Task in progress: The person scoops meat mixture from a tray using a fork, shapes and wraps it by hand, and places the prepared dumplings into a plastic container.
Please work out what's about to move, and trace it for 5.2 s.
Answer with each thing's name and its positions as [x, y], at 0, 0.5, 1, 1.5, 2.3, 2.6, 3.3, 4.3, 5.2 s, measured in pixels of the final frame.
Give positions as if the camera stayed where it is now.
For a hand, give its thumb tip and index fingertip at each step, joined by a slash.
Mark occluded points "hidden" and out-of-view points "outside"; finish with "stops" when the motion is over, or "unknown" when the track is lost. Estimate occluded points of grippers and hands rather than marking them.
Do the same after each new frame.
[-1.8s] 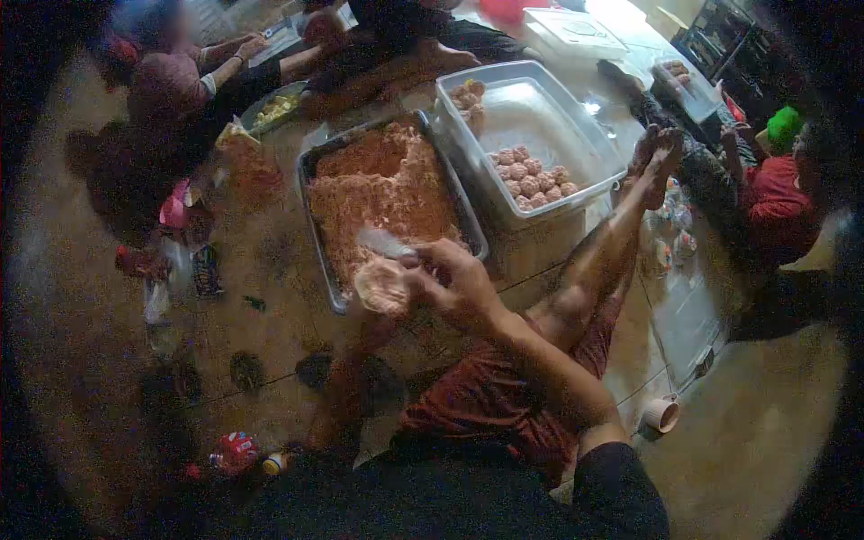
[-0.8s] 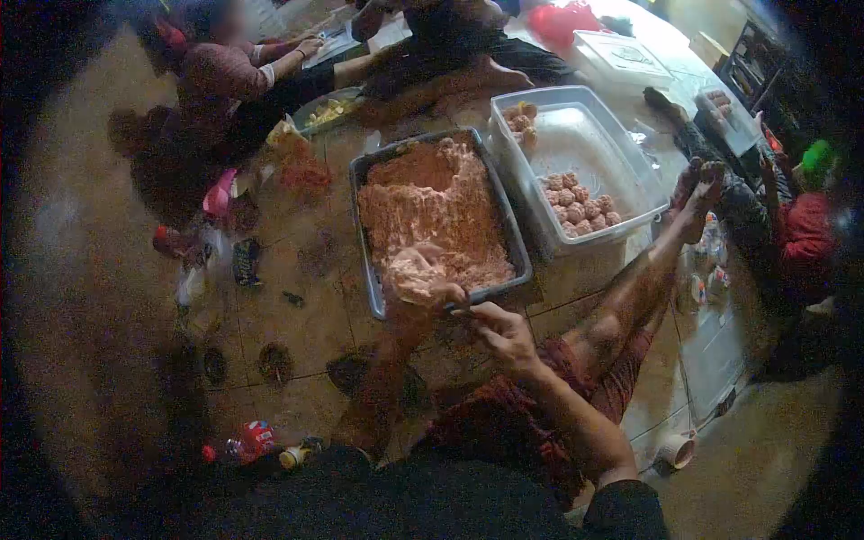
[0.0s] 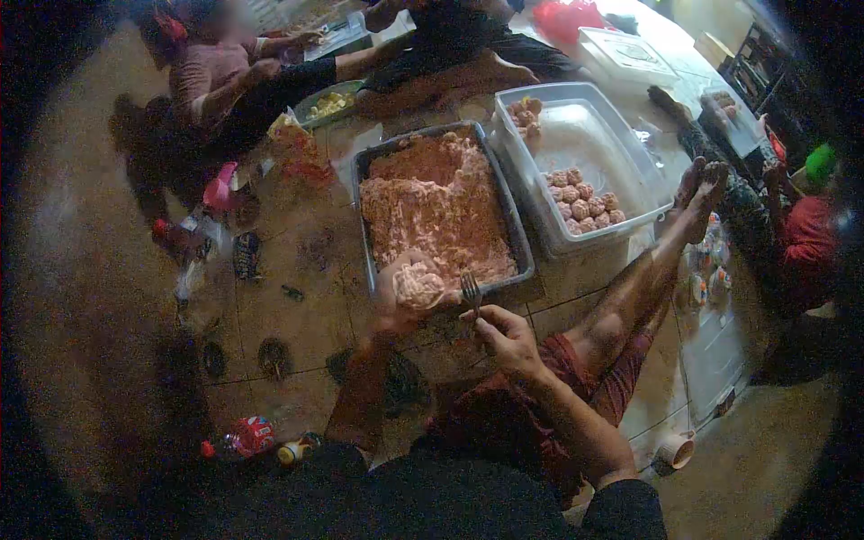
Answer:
metal fork: [474, 297] [483, 293] [483, 294] [477, 294] [459, 281] [444, 252] [480, 277] [482, 254] [479, 295]
meat dumpling in round wrapper: [417, 285] [417, 289] [417, 286] [420, 269] [430, 283] [403, 311] [426, 294] [420, 305] [434, 288]
left hand: [443, 296]/[438, 277] [452, 295]/[442, 272] [439, 287]/[432, 268] [459, 295]/[446, 280] [451, 290]/[439, 283] [428, 330]/[425, 296] [456, 302]/[453, 283] [441, 313]/[442, 305] [461, 291]/[448, 279]
right hand: [475, 324]/[466, 318] [490, 323]/[482, 305] [490, 329]/[480, 303] [486, 326]/[484, 298] [483, 296]/[480, 282] [469, 256]/[462, 247] [513, 297]/[507, 283] [498, 258]/[492, 247] [507, 307]/[504, 297]

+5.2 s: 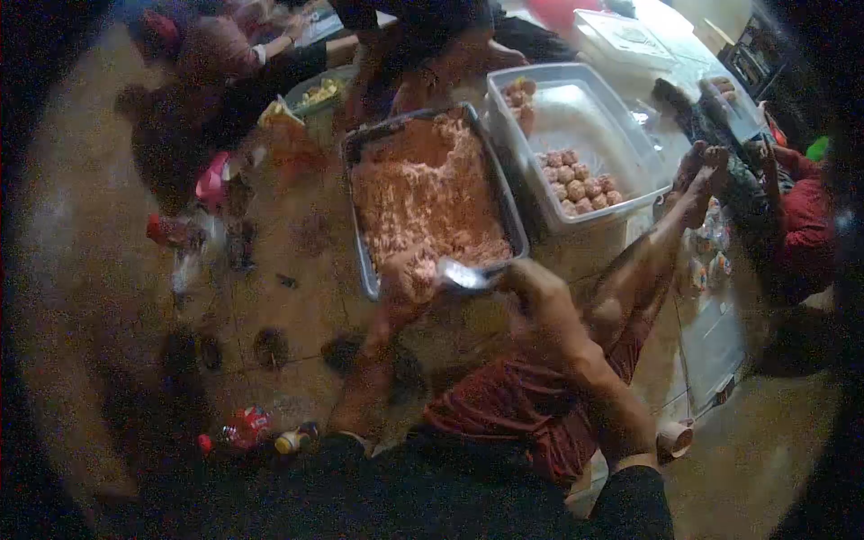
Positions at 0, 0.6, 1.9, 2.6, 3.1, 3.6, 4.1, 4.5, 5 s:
metal fork: [470, 278] [471, 279] [490, 247] [477, 242] [461, 259] [442, 280] [519, 241] stops
meat dumpling in round wrapper: [425, 271] [440, 276] [419, 273] [396, 273] [413, 272] [409, 275] [434, 247] [599, 147] [584, 161]
left hand: [453, 274]/[440, 262] [465, 272]/[457, 265] [451, 289]/[439, 275] [422, 287]/[417, 272] [448, 270]/[433, 256] [432, 286]/[431, 259] [415, 254]/[439, 231] [396, 261]/[409, 242] [435, 287]/[441, 273]
right hand: [499, 290]/[496, 280] [500, 291]/[502, 281] [513, 264]/[513, 252] [502, 240]/[499, 231] [487, 268]/[490, 260] [472, 283]/[477, 278] [452, 255]/[454, 229] [594, 146]/[594, 140] [580, 164]/[589, 161]

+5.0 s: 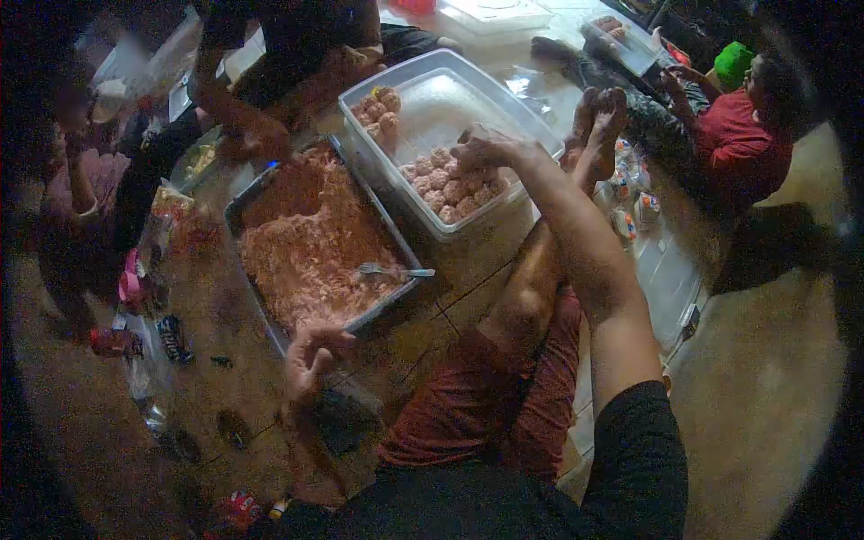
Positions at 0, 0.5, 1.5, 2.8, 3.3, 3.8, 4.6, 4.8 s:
metal fork: [396, 271] [396, 271] [373, 249] [372, 284] [333, 285] [345, 329] [359, 299] [336, 294]
meat dumpling in round wrapper: hidden hidden [388, 349] [391, 372] [331, 298] [306, 335] [287, 340] [287, 336]
left hand: [326, 350]/[334, 328] [407, 361]/[402, 349] [385, 348]/[382, 349] [390, 358]/[387, 354] [277, 311]/[327, 280] [257, 321]/[294, 292] [249, 325]/[285, 308] [247, 321]/[285, 303]
right hand: [455, 160]/[465, 152] [385, 218]/[385, 213] [387, 244]/[388, 237] [390, 269]/[385, 261] [375, 285]/[363, 274] [390, 326]/[368, 315] [375, 287]/[367, 281] [370, 283]/[364, 277]

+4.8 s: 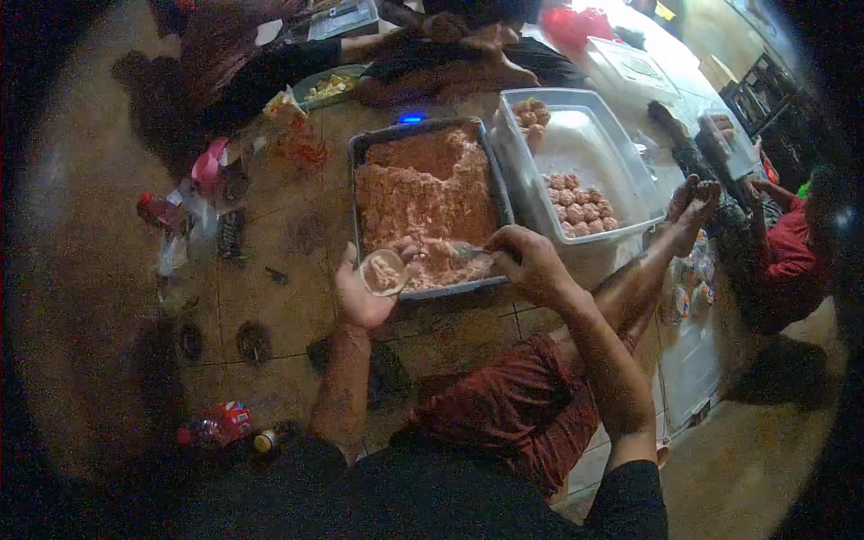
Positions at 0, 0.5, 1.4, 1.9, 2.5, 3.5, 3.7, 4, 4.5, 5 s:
metal fork: [471, 250] [440, 278] [426, 292] [450, 269] [456, 286] [478, 279] [456, 271] [481, 280] [484, 279] [469, 293]
meat dumpling in round wrapper: [383, 273] [399, 275] [407, 270] [412, 273] [427, 281] [418, 268] [433, 276] [421, 263] [428, 277] [417, 269]
left hand: [350, 242]/[397, 242] [356, 248]/[418, 239] [352, 248]/[413, 231] [358, 250]/[416, 231] [377, 249]/[439, 246] [455, 281]/[448, 251] [463, 282]/[453, 255] [464, 287]/[452, 267] [456, 280]/[444, 266] [453, 280]/[446, 264]
right hand: [495, 255]/[492, 248] [481, 300]/[460, 279] [455, 310]/[449, 292] [469, 301]/[463, 277] [487, 312]/[480, 294] [480, 296]/[474, 285] [483, 285]/[477, 270] [485, 305]/[482, 290] [488, 308]/[484, 289] [471, 318]/[458, 310]

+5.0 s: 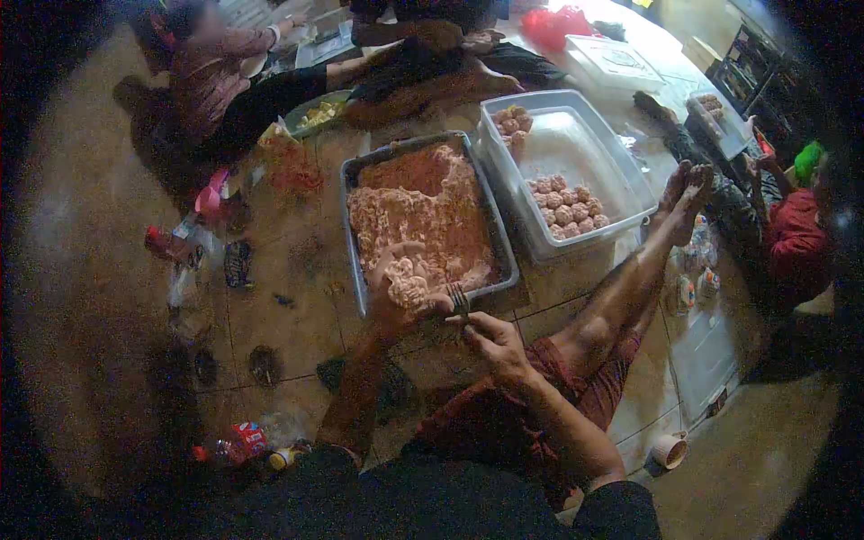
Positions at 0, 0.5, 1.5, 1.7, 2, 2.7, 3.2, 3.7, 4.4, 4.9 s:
metal fork: [462, 304] [470, 302] [474, 299] [474, 299] [469, 300] [454, 292] [494, 300] [463, 297] [467, 297] [466, 305]
meat dumpling in round wrapper: [406, 285] [408, 295] [426, 290] [410, 279] [426, 291] [428, 294] [419, 300] [428, 300] [429, 297] [403, 274]
left hand: [441, 292]/[435, 277] [433, 289]/[428, 274] [449, 291]/[444, 282] [444, 284]/[430, 272] [438, 296]/[427, 274] [454, 310]/[438, 294] [452, 310]/[440, 295] [454, 307]/[445, 288] [450, 302]/[442, 292] [441, 278]/[424, 271]
right hand: [465, 328]/[453, 321] [476, 326]/[467, 314] [455, 337]/[449, 310] [483, 327]/[480, 301] [494, 320]/[487, 309] [481, 307]/[482, 299] [514, 310]/[519, 306] [489, 310]/[493, 305] [488, 312]/[490, 305] [483, 317]/[484, 307]

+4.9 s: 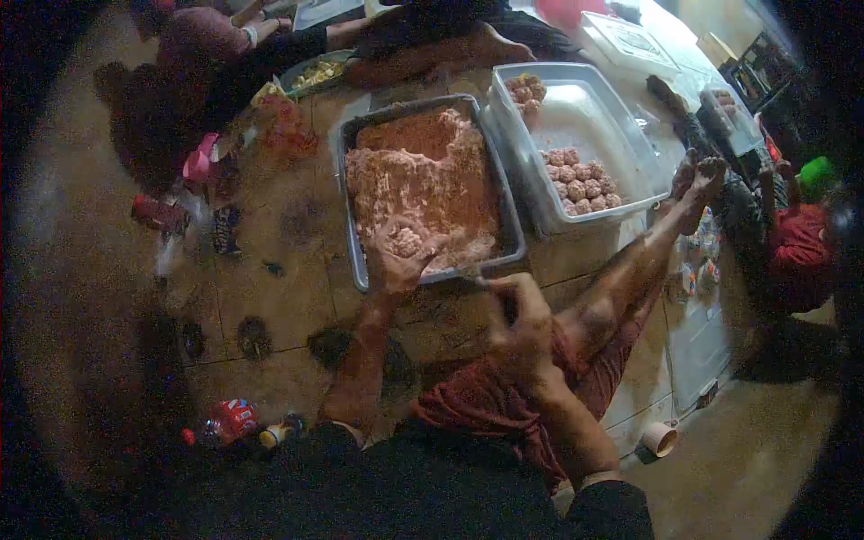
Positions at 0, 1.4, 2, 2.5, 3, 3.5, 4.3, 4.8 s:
metal fork: [475, 279] [481, 232] [453, 276] [465, 270] [476, 280] [460, 283] [511, 251] [511, 251]
meat dumpling in round wrapper: [405, 243] [403, 248] [425, 269] [431, 262] [437, 270] [433, 265] [445, 263] [605, 133]
left hand: [447, 248]/[428, 240] [439, 244]/[418, 241] [445, 274]/[437, 259] [468, 281]/[449, 248] [463, 279]/[455, 263] [468, 275]/[450, 260] [445, 279]/[461, 246] [447, 273]/[449, 270]
right hand: [492, 294]/[494, 284] [496, 256]/[502, 254] [478, 291]/[486, 285] [489, 285]/[497, 279] [496, 301]/[502, 295] [491, 302]/[495, 300] [454, 268]/[458, 236] [597, 137]/[599, 129]

